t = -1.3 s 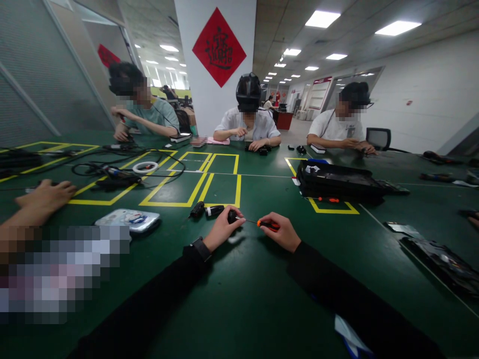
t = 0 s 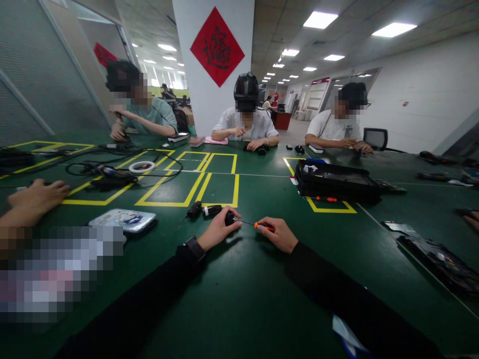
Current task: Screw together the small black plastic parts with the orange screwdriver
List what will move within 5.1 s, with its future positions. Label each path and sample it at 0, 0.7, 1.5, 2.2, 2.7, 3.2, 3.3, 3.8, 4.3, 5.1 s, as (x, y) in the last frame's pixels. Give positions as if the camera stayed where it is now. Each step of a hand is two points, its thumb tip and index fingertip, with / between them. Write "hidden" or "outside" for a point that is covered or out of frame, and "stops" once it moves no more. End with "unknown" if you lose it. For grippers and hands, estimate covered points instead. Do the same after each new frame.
orange and black screwdriver: (259, 225) (260, 223) (262, 226) (265, 234) (265, 222) (260, 221) stops
left hand: (242, 223)/(239, 217) (244, 217)/(241, 212) (245, 221)/(243, 214) (246, 223)/(244, 216) (242, 216)/(242, 212) stops
right hand: (260, 229)/(258, 227) (261, 226)/(260, 222) (261, 232)/(261, 226) (257, 236)/(255, 232) (262, 228)/(261, 222) stops

